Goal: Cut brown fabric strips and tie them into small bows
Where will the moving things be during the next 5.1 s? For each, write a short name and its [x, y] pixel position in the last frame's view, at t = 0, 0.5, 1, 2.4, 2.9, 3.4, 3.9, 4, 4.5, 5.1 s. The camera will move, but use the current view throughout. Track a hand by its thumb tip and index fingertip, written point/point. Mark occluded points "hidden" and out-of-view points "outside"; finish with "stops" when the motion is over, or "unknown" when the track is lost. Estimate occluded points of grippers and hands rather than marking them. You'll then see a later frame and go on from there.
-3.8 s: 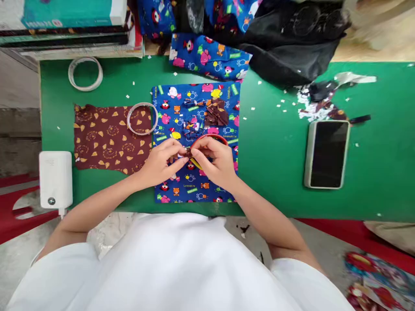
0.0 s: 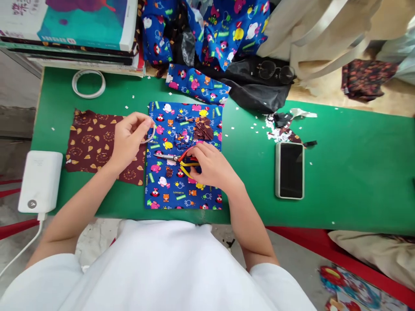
red and yellow handled scissors: [184, 161] [191, 157] [193, 154] [194, 153] [194, 153] [191, 153] [192, 152] [192, 152] stops
thin white tape roll: [143, 129] [141, 127] [161, 134] [163, 143] [165, 138] [165, 138] [166, 137] stops
left hand: [150, 121]/[150, 129] [153, 139]/[153, 131] [152, 135]/[153, 126] [164, 149]/[164, 136] [164, 148]/[159, 138] [165, 149]/[163, 137] [167, 148]/[167, 136] stops
right hand: [194, 166]/[188, 159] [204, 159]/[199, 158] [201, 158]/[198, 156] [190, 157]/[201, 154] [188, 159]/[199, 152] [189, 157]/[197, 152] [188, 156]/[199, 151] [188, 157]/[199, 151] [188, 156]/[195, 155] [191, 156]/[197, 158]

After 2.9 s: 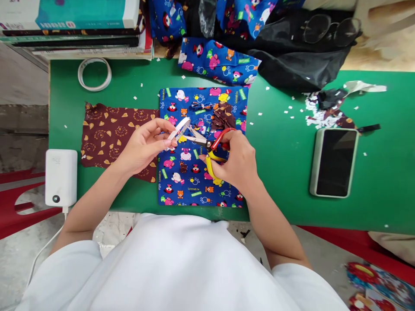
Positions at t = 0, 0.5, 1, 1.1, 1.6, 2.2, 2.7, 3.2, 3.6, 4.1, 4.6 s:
red and yellow handled scissors: [211, 148] [208, 147] [209, 146] [209, 146] [208, 150] [208, 150] [208, 151] [207, 151] [205, 151] [195, 154] [201, 153]
thin white tape roll: [178, 133] [179, 132] [180, 132] [180, 132] [180, 129] [179, 128] [177, 130] [172, 129] [146, 120] stops
left hand: [178, 145]/[172, 133] [179, 145]/[176, 131] [181, 144]/[180, 129] [181, 145]/[180, 132] [181, 145]/[180, 135] [180, 145]/[181, 133] [176, 144]/[179, 138] [173, 139]/[175, 141] [154, 128]/[159, 127] [166, 133]/[168, 136] [178, 145]/[181, 148]
right hand: [204, 154]/[218, 145] [205, 151]/[215, 145] [204, 150]/[218, 144] [204, 150]/[217, 144] [205, 150]/[213, 149] [208, 150]/[215, 153] [206, 150]/[217, 155] [204, 150]/[214, 154] [205, 151]/[213, 153] [199, 159]/[201, 152] [233, 121]/[231, 118]

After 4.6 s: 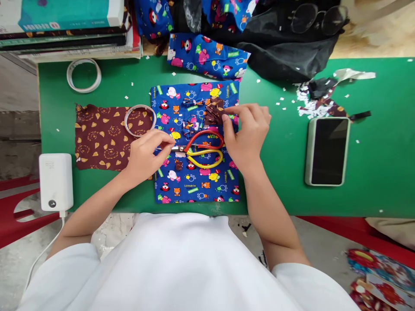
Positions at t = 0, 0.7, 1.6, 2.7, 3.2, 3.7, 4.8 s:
brown fabric strip: [219, 114] [200, 143] [188, 160] [186, 151] [187, 150] [188, 152] [186, 161]
left hand: [170, 143]/[174, 146] [184, 158]/[183, 157] [187, 167]/[184, 164] [185, 164]/[182, 161] [182, 162]/[182, 161] [185, 163]/[179, 155] [179, 166]/[180, 169]
right hand: [224, 117]/[223, 114] [201, 140]/[205, 140] [191, 155]/[187, 160] [188, 157]/[187, 161] [187, 160]/[186, 163] [189, 160]/[189, 164] [189, 163]/[191, 171]

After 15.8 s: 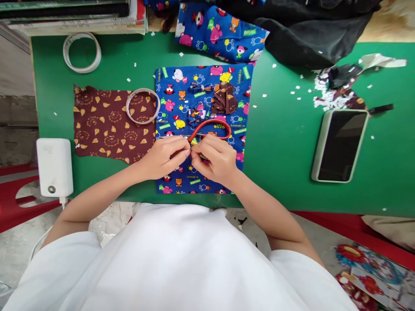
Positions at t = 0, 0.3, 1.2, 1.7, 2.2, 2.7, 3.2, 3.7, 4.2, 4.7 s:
brown fabric strip: [191, 153] [191, 153] [190, 157] [191, 160] [199, 156] [204, 151] [201, 153] [199, 152] [196, 150] [194, 148]
left hand: [189, 152]/[184, 158] [188, 151]/[183, 159] [184, 155]/[179, 164] [185, 154]/[180, 163] [181, 149]/[177, 158] [183, 167]/[177, 174] [185, 194]/[177, 196] [187, 164]/[192, 168] [192, 162]/[194, 163] [193, 153]/[190, 150]
right hand: [193, 151]/[190, 159] [193, 152]/[191, 159] [190, 154]/[191, 164] [191, 155]/[191, 163] [200, 148]/[201, 158] [205, 142]/[204, 150] [202, 143]/[202, 152] [200, 143]/[199, 151] [198, 144]/[194, 150] [196, 147]/[191, 148]

